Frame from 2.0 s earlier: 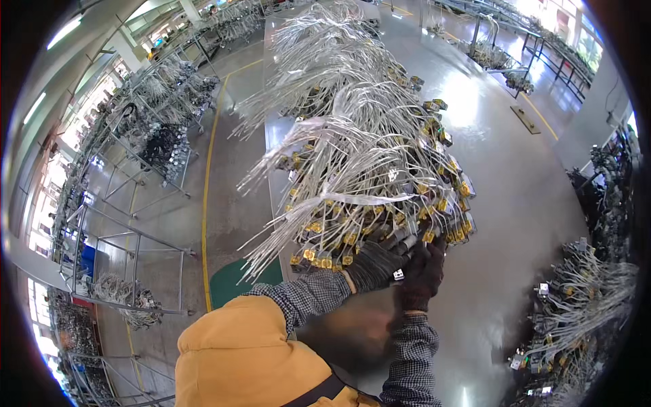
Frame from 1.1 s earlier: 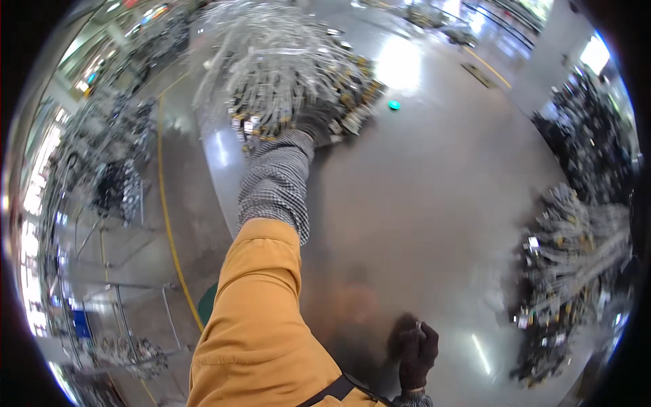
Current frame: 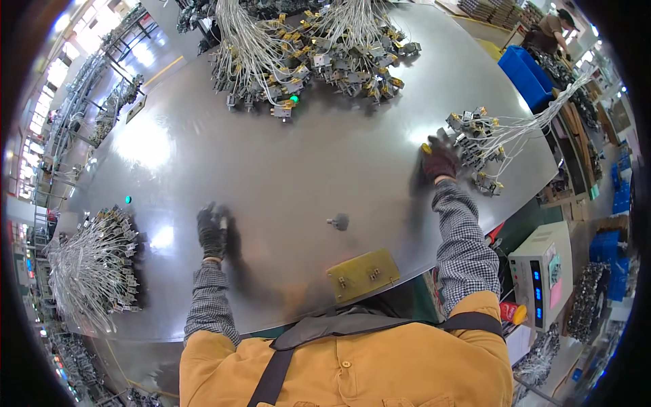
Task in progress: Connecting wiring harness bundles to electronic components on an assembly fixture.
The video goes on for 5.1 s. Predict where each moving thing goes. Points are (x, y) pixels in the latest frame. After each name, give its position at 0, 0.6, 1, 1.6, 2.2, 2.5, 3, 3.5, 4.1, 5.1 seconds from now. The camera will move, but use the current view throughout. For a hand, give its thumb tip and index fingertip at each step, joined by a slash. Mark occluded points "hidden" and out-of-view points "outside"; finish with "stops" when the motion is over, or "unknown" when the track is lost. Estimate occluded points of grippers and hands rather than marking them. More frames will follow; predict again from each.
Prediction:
small tied bundle of wired metal components: (498, 139) (501, 138) (434, 137) (283, 253) (272, 256) (248, 230) (263, 229) (270, 236) stops
yellow-handled screwdriver: (426, 150) (438, 127) (459, 80) (377, 195) (318, 213) (393, 242) (377, 280) (363, 287) (358, 298) hidden
left hand: (221, 215)/(213, 203) (260, 210)/(256, 199) (307, 191)/(305, 166) (363, 233)/(347, 219) (357, 231)/(346, 219) (327, 163)/(313, 158) (328, 274)/(318, 240) (341, 271)/(331, 259) (350, 281)/(340, 261) (355, 284)/(348, 262)
right hand: (425, 148)/(429, 135) (539, 93)/(542, 100) (411, 79)/(403, 65) (359, 177)/(360, 180) (317, 200)/(315, 185) (382, 213)/(372, 212) (374, 256)/(368, 252) (371, 273)/(369, 257) (369, 285)/(366, 274) (371, 290)/(368, 283)

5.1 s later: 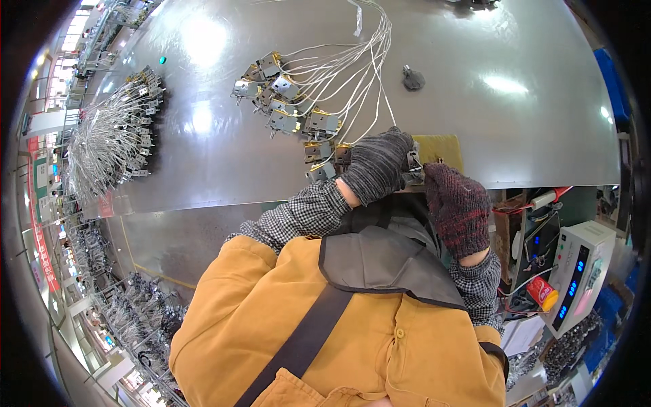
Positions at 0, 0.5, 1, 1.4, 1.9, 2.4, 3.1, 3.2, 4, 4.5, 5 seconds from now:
small tied bundle of wired metal components: (325, 81) (328, 81) (329, 81) (328, 80) (329, 79) (330, 80) (329, 80) (331, 79) (341, 74) (348, 75) (349, 75)
yellow-handled screwdriver: hidden hidden hidden (394, 179) (426, 152) (423, 155) (417, 161) (416, 162) (437, 149) (421, 162) hidden
left hand: (408, 174)/(407, 144) (410, 173)/(409, 144) (414, 183)/(414, 142) (361, 168)/(365, 133) (397, 163)/(398, 139) (409, 177)/(404, 147) (410, 182)/(409, 147) (401, 183)/(398, 143) (400, 159)/(393, 127) (404, 177)/(405, 146) (401, 177)/(404, 148)
right hand: (431, 181)/(430, 171) (432, 179)/(430, 169) (433, 176)/(432, 166) (403, 185)/(399, 173) (433, 160)/(431, 147) (429, 179)/(426, 167) (428, 178)/(427, 168) (426, 178)/(425, 168) (439, 156)/(438, 138) (432, 177)/(429, 165) (433, 182)/(428, 168)

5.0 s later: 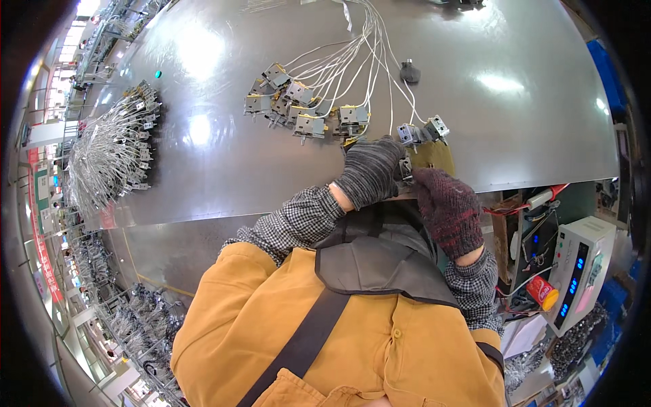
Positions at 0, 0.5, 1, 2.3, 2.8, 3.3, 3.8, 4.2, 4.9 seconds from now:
small tied bundle of wired metal components: (338, 85) (339, 83) (339, 85) (326, 96) (331, 104) stops
left hand: (394, 184)/(396, 155) (397, 185)/(399, 154) (397, 186)/(399, 154) (370, 158)/(355, 121) (388, 169)/(386, 148) (407, 186)/(396, 154) (402, 186)/(397, 157) (377, 191)/(370, 144) (363, 148)/(364, 119)
right hand: (424, 189)/(419, 175) (424, 187)/(421, 175) (425, 187)/(422, 174) (438, 174)/(438, 159) (436, 170)/(436, 154) (419, 185)/(415, 170) (424, 182)/(422, 171) (416, 187)/(413, 176) (353, 193)/(374, 152)

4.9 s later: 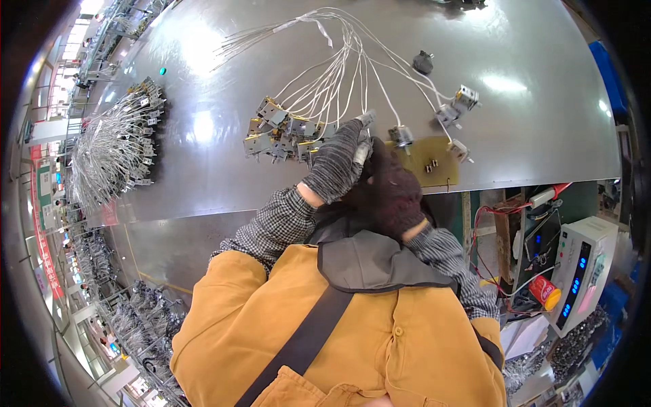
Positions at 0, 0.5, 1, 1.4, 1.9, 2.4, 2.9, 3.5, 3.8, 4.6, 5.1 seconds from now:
yellow-handled screwdriver: hidden (406, 154) (406, 147) (408, 149) (415, 157) hidden hidden hidden hidden (429, 156) hidden
left hand: (365, 144)/(367, 115) (392, 182)/(400, 149) (387, 178)/(394, 146) (392, 161)/(390, 136) (391, 172)/(394, 148) (409, 182)/(402, 142) (407, 179)/(406, 143) (412, 182)/(407, 144) (374, 163)/(368, 125) (388, 167)/(390, 145) (397, 174)/(400, 147)
right hand: (355, 188)/(377, 148) (381, 168)/(400, 137) (405, 159)/(402, 140) (412, 162)/(407, 138) (421, 172)/(419, 156) (429, 181)/(425, 169) (429, 178)/(426, 163) (426, 176)/(425, 165) (415, 185)/(411, 172) (434, 165)/(434, 149) (423, 179)/(419, 165)

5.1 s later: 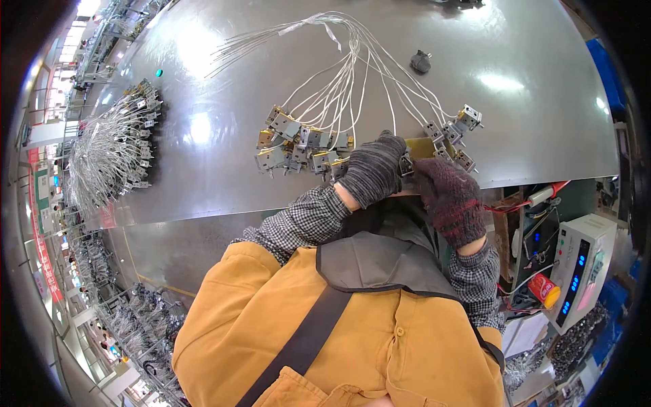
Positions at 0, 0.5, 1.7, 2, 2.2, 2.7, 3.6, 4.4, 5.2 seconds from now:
small tied bundle of wired metal components: (346, 104) (348, 103) (356, 99) (362, 100) stops
yellow-handled screwdriver: hidden hidden (420, 157) (413, 164) hidden hidden hidden (439, 161) hidden
left hand: (397, 175)/(400, 148) (408, 175)/(403, 147) (399, 179)/(395, 150) (397, 179)/(392, 150) (403, 184)/(400, 151) (398, 178)/(399, 155) (392, 154)/(384, 122) (389, 174)/(386, 150) (402, 175)/(401, 152)
right hand: (423, 179)/(419, 165) (429, 178)/(426, 166) (426, 167)/(424, 153) (425, 179)/(420, 166) (421, 181)/(416, 165) (425, 183)/(420, 170) (396, 201)/(393, 187) (442, 171)/(440, 156) (426, 181)/(421, 166)

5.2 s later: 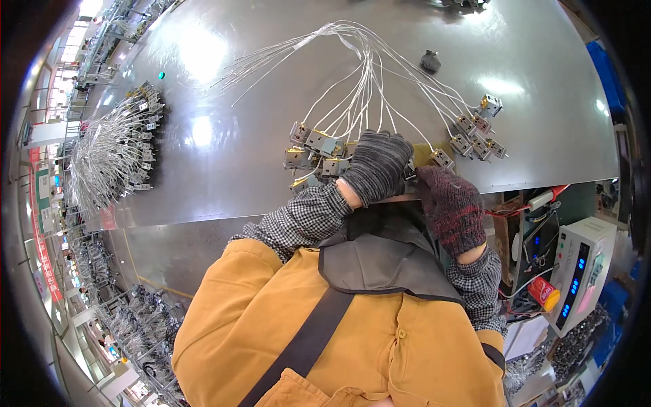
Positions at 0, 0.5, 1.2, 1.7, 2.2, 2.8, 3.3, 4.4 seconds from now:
left hand: (402, 180)/(401, 156) (375, 173)/(376, 131) (394, 169)/(396, 147) (399, 181)/(399, 154) (405, 185)/(401, 158) (403, 181)/(401, 158) (413, 190)/(410, 151) (392, 185)/(395, 163)
right hand: (425, 186)/(420, 171) (425, 185)/(421, 174) (444, 172)/(441, 161) (428, 185)/(424, 170) (427, 191)/(421, 171) (426, 186)/(422, 172) (425, 187)/(422, 172) (427, 179)/(424, 168)

